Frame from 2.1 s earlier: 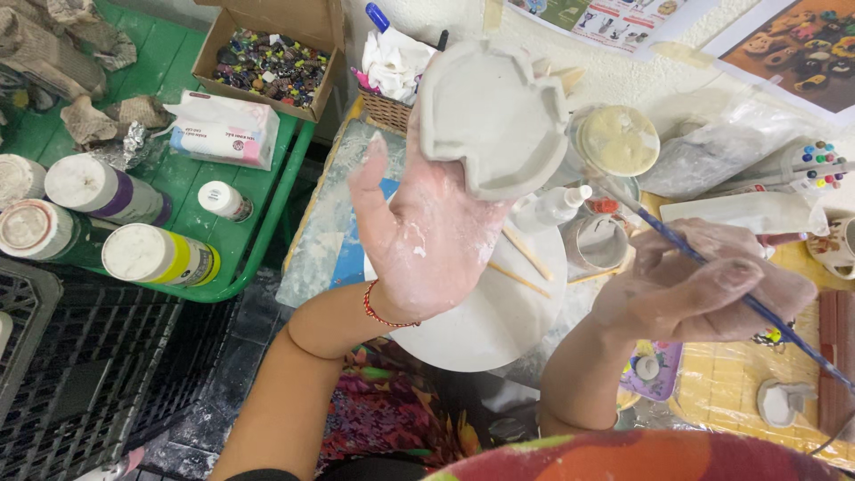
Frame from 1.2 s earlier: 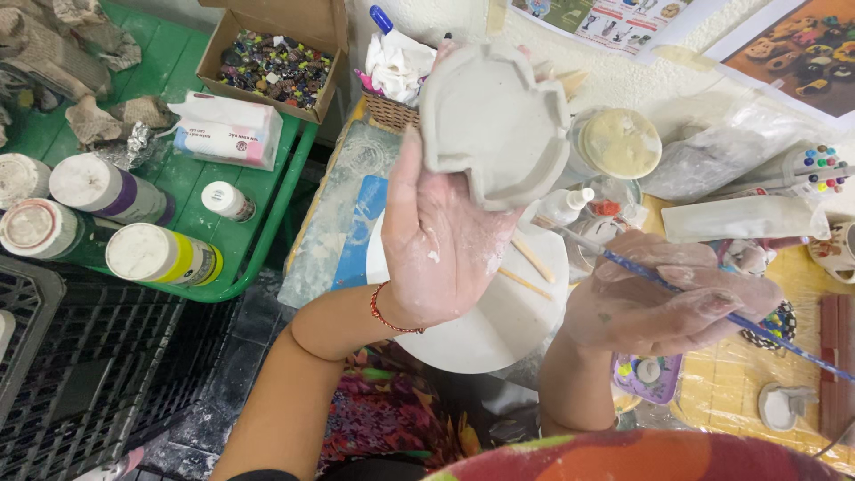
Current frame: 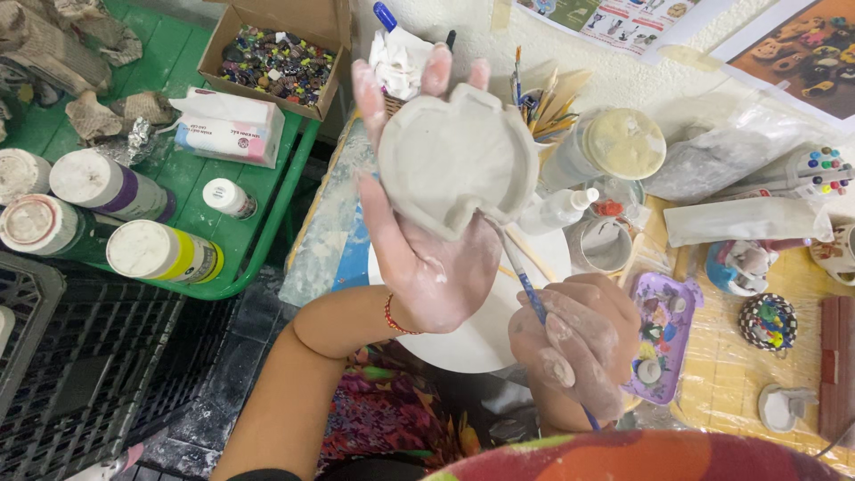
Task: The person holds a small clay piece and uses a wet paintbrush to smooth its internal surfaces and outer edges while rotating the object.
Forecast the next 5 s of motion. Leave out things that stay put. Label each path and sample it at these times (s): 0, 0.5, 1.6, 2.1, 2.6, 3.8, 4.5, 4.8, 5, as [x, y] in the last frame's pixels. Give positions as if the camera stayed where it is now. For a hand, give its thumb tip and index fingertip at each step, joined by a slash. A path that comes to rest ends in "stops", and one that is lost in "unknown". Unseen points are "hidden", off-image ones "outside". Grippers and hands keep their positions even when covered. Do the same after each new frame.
grey clay dish: [458, 160] [430, 158] [460, 144] [458, 143] [454, 144] [453, 155] [441, 148] [440, 150] [444, 143]
blue-handled paintbrush: [542, 318] [589, 321] [662, 287] [672, 284] [639, 318] [555, 309] [570, 317] [580, 307] [577, 313]
left hand: [350, 177]/[366, 79] [322, 197]/[317, 85] [354, 144]/[382, 53] [355, 139]/[384, 51] [357, 153]/[373, 60] [367, 169]/[375, 77] [360, 173]/[358, 80] [359, 173]/[357, 82] [362, 161]/[367, 72]
right hand: [544, 328]/[568, 325] [629, 345]/[628, 317] [678, 279]/[666, 257] [692, 283]/[700, 266] [653, 312]/[656, 286] [560, 315]/[569, 299] [581, 326]/[595, 316] [598, 321]/[605, 296] [594, 332]/[615, 324]

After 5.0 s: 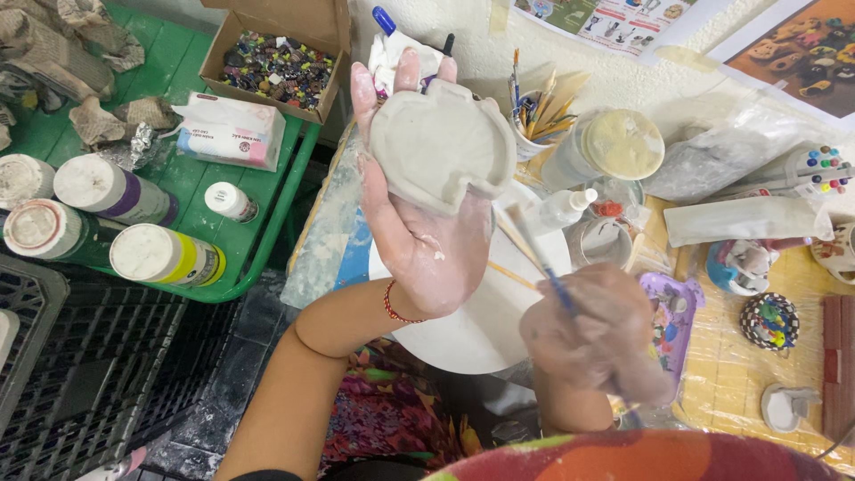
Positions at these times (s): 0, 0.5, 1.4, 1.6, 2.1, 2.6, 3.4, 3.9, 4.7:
grey clay dish: [441, 144] [450, 148] [481, 148] [482, 151] [467, 142] [500, 151] [514, 159] stops
blue-handled paintbrush: [574, 314] [523, 305] [577, 307] [590, 309] [529, 312] [582, 316] [598, 321] [607, 322] [608, 323]
left hand: [359, 162]/[364, 75] [362, 155]/[382, 76] [412, 150]/[431, 72] [410, 150]/[432, 75] [384, 140]/[416, 70] [436, 143]/[484, 89] [461, 145]/[502, 89] [469, 143]/[501, 81] [461, 141]/[477, 75]
right hand: [591, 333]/[612, 324] [516, 282]/[529, 289] [589, 314]/[588, 284] [597, 317]/[598, 294] [516, 288]/[531, 288] [588, 313]/[586, 290] [614, 323]/[608, 298] [610, 309]/[596, 288] [621, 313]/[589, 280]

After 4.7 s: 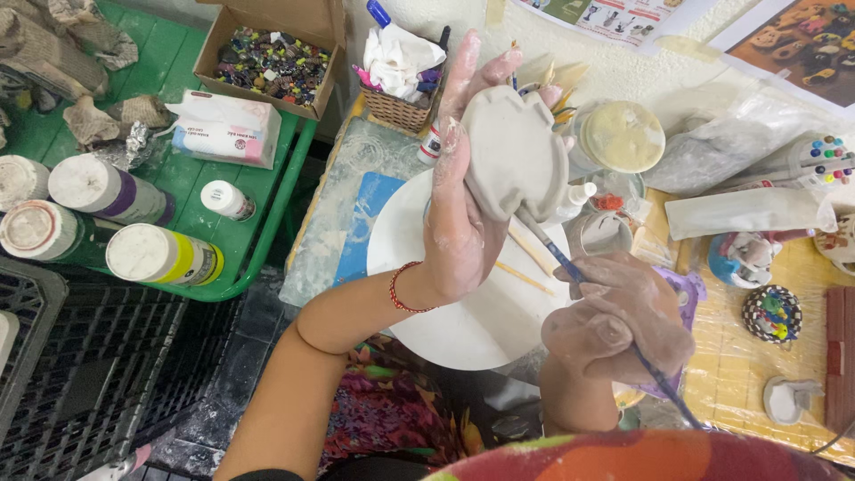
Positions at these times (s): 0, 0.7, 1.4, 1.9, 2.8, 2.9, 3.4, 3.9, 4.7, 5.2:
grey clay dish: [516, 154] [528, 158] [549, 175] [552, 201] [483, 285] [482, 283] [501, 303] [498, 307] [485, 327] [478, 330]
blue-handled paintbrush: [608, 315] [627, 318] [659, 332] [714, 336] [673, 334] [651, 326] [569, 334] [551, 338] [559, 341] [558, 349]
left hand: [456, 132]/[472, 64] [478, 126]/[513, 69] [515, 126]/[577, 93] [537, 113]/[624, 150] [443, 248]/[483, 236] [436, 256]/[469, 235] [476, 276]/[495, 254] [496, 334]/[498, 274] [465, 367]/[475, 286] [464, 379]/[473, 290]
right hand: [621, 306]/[589, 273] [635, 305]/[600, 276] [665, 324]/[661, 296] [697, 302]/[751, 389] [648, 361]/[681, 331] [633, 350]/[625, 318] [543, 347]/[551, 334] [532, 353]/[536, 338] [555, 356]/[556, 340] [558, 362]/[555, 344]

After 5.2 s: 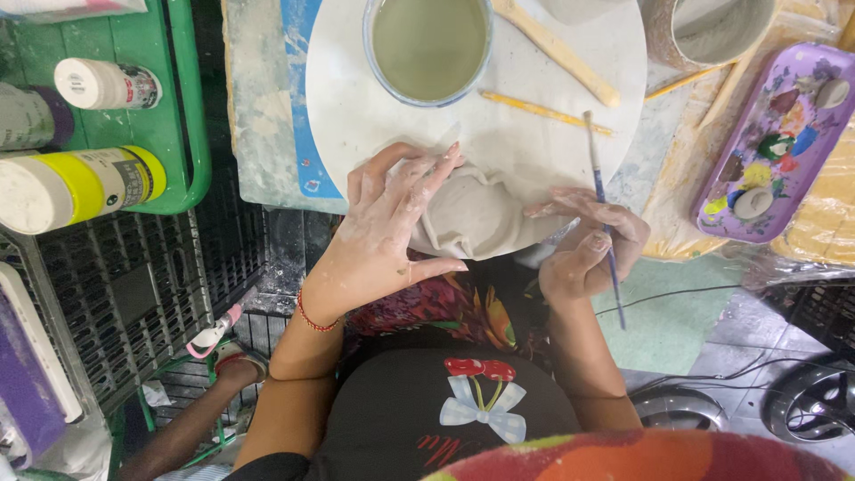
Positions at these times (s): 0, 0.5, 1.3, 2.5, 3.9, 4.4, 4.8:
grey clay dish: [474, 211] [472, 214] [468, 208] [468, 237] stops
blue-handled paintbrush: [604, 219] [601, 223] [577, 220] [568, 253] [614, 259] [590, 243] [606, 233]
round white turntable: [476, 112] [476, 112] [476, 112] [457, 108] stops
left hand: [462, 273]/[456, 154] [485, 271]/[464, 160] [462, 269]/[416, 190] [461, 287]/[475, 177] [446, 308]/[490, 179] stops
right hand: [600, 240]/[601, 209] [603, 241]/[596, 212] [577, 238]/[574, 208] [565, 248]/[567, 236] [597, 251]/[598, 235] [574, 240]/[583, 225] [587, 227]/[587, 213]

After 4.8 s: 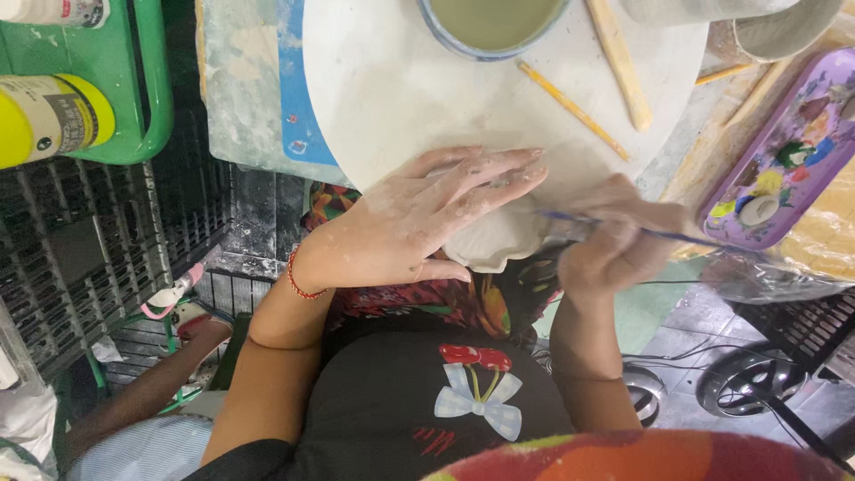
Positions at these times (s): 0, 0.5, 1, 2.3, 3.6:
grey clay dish: [494, 230] [495, 232] [493, 231] [492, 204] [489, 203]
blue-handled paintbrush: [641, 231] [628, 243] [655, 242] [640, 223] [618, 242]
left hand: [463, 295]/[542, 167] [466, 300]/[543, 169] [492, 278]/[544, 168] [471, 271]/[511, 151] [459, 269]/[523, 142]
right hand: [624, 223]/[621, 206] [620, 240]/[618, 221] [637, 234]/[640, 218] [673, 221]/[674, 193] [610, 232]/[603, 226]

